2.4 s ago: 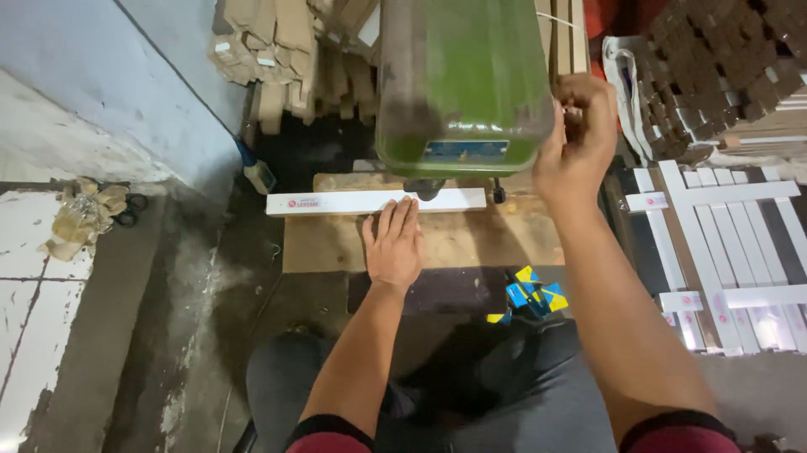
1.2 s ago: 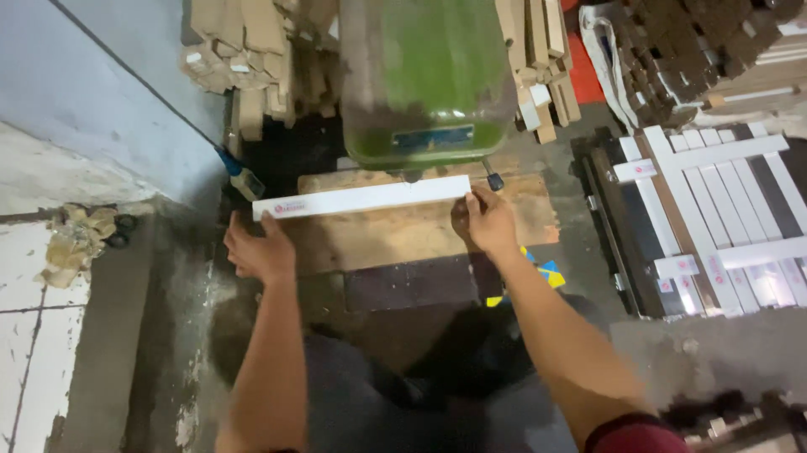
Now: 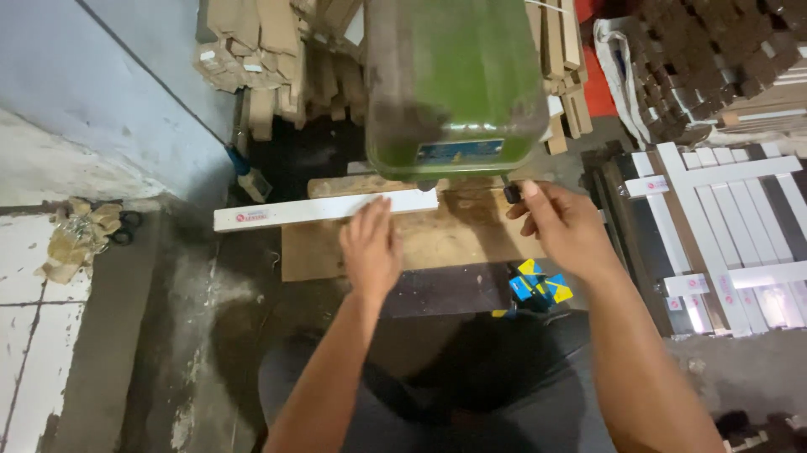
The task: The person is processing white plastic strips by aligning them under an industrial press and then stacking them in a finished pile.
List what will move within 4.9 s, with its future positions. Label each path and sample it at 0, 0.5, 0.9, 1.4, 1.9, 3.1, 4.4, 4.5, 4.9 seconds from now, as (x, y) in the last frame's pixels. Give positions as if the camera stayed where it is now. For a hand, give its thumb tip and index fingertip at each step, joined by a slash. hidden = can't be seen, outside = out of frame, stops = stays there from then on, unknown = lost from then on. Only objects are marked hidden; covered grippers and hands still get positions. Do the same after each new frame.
white strip with red logo and tan edges: (325, 209) (328, 209) (328, 212) (325, 213) (325, 212) (329, 212) (489, 200) stops
press feed lever with black knobs: (511, 191) (523, 154) (533, 122) (526, 169) (531, 147) (507, 194) stops
left hand: (392, 233)/(387, 205) (408, 233)/(405, 205) (410, 234)/(405, 203) (415, 240)/(413, 206) (416, 237)/(412, 205) (277, 220)/(242, 215) (395, 216)/(393, 193) stops
right hand: (528, 184)/(515, 200) (479, 110)/(472, 121) (551, 80)/(534, 56) (536, 193)/(530, 174) (533, 162)/(528, 149) (449, 213)/(452, 209) (591, 193)/(599, 194) (589, 196)/(601, 196) (522, 191)/(511, 185)

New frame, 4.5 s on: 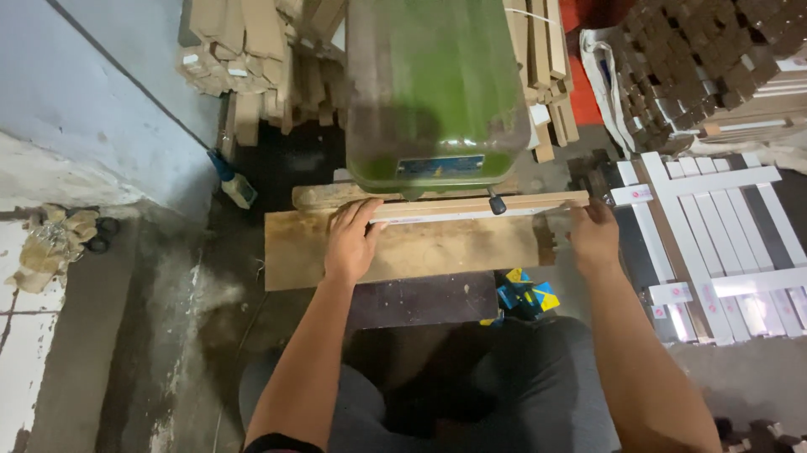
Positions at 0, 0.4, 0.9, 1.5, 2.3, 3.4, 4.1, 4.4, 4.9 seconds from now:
white strip with red logo and tan edges: (477, 208) (477, 208) (476, 210) (475, 209) (474, 203) (476, 207) (345, 232) (322, 223) (328, 223)
left hand: (382, 225)/(380, 200) (382, 223)/(381, 200) (378, 226)/(380, 204) (377, 225)/(373, 205) (373, 221)/(373, 206) (373, 223)/(374, 206) (233, 259)/(224, 230) (242, 247)/(208, 207) (402, 224)/(396, 201)
right hand: (576, 205)/(589, 205) (509, 202)/(498, 196) (479, 174)/(481, 169) (481, 227)/(475, 209) (491, 205)/(485, 208) (579, 213)/(580, 178) (453, 237)/(453, 215) (427, 225)/(429, 202) (432, 221)/(438, 199)

